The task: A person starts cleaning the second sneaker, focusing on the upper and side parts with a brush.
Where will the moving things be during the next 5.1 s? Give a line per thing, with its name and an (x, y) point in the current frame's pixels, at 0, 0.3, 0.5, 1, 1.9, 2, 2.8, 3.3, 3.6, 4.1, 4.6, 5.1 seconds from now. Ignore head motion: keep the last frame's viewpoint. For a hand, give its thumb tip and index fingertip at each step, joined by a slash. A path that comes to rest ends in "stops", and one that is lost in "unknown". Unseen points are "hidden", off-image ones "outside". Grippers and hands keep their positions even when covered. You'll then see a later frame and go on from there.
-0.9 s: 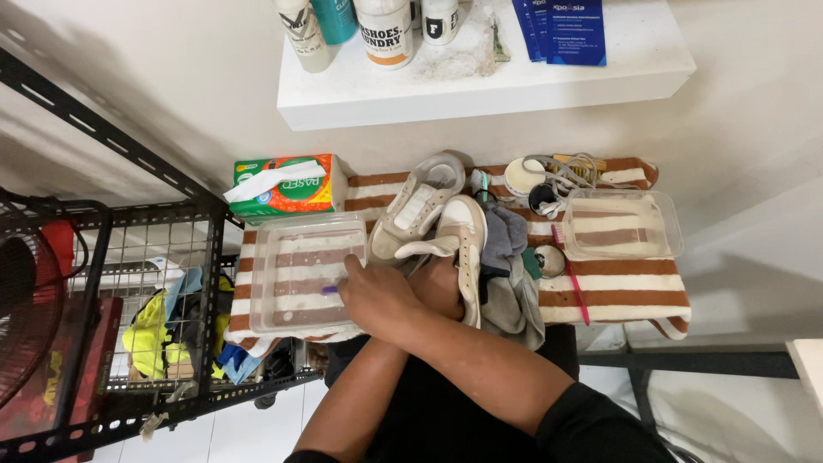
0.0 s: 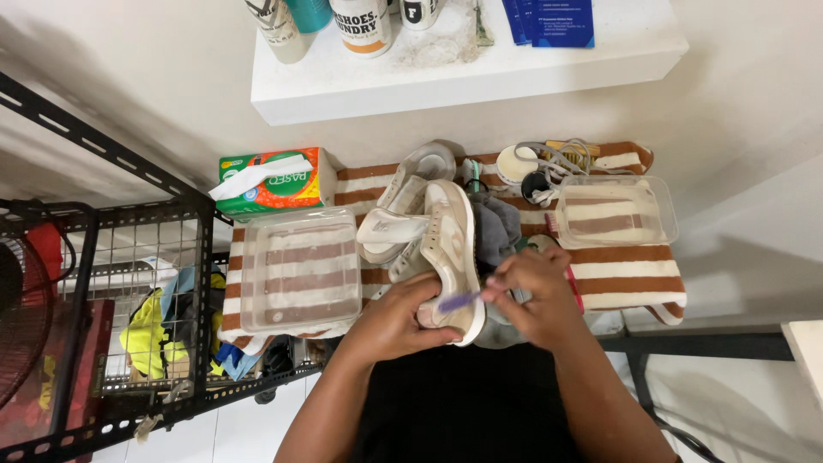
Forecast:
purple toothbrush: (473, 297) (466, 313) (469, 318) (479, 312) (467, 319) (499, 276) (486, 278) (488, 287) (477, 319) (479, 319) (482, 307) (483, 297)
left hand: (467, 347)/(443, 317) (478, 354)/(453, 311) (471, 351)/(450, 309) (465, 348)/(450, 304) (466, 347)/(451, 310) (460, 344)/(451, 308) (454, 347)/(450, 313) (438, 362)/(443, 330) (434, 359)/(441, 328) (441, 357)/(443, 323) (445, 354)/(443, 321) (459, 354)/(451, 323)
right hand: (480, 298)/(491, 295) (477, 317)/(489, 315) (476, 321)/(493, 320) (484, 311)/(511, 316) (471, 324)/(485, 317) (498, 292)/(509, 290) (495, 279)/(506, 279) (499, 286)/(511, 284) (481, 321)/(497, 314) (483, 320)/(499, 315) (487, 309)/(504, 305) (493, 297)/(504, 295)

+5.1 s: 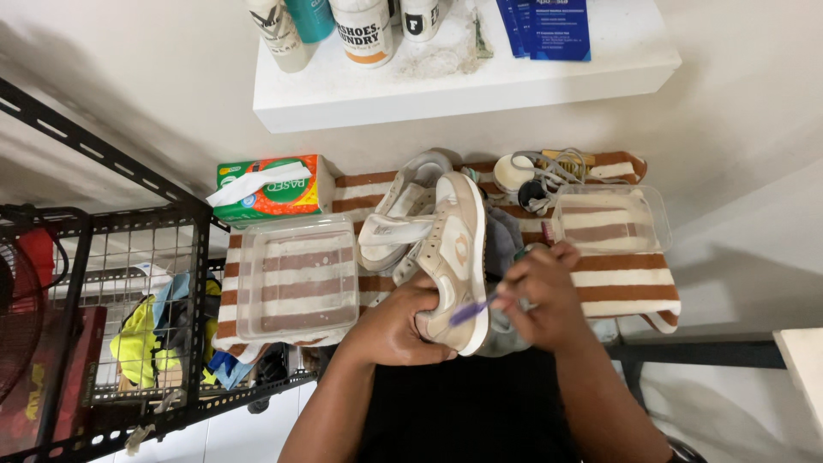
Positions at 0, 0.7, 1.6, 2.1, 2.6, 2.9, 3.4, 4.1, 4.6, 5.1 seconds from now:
beige and white sneaker: (455, 261) (449, 251) (461, 262) (460, 267) (457, 265) (453, 262) (433, 247) (446, 279) (453, 271) (448, 241)
purple toothbrush: (482, 305) (491, 290) (478, 336) (479, 329) (462, 334) (477, 311) (534, 267) (534, 276) (531, 277) (355, 285)
left hand: (458, 362)/(450, 331) (466, 353)/(464, 319) (454, 374)/(443, 347) (451, 380)/(452, 351) (448, 373)/(438, 349) (453, 367)/(445, 342) (436, 355)/(443, 341) (432, 390)/(426, 368) (427, 378)/(414, 367) (448, 335)/(459, 312)
right hand: (493, 306)/(503, 303) (504, 293)/(511, 288) (491, 333)/(498, 335) (489, 325)/(502, 328) (468, 335)/(481, 329) (485, 312)/(495, 305) (550, 274)/(564, 273) (549, 283)/(560, 280) (545, 284)/(558, 282) (406, 313)/(378, 291)

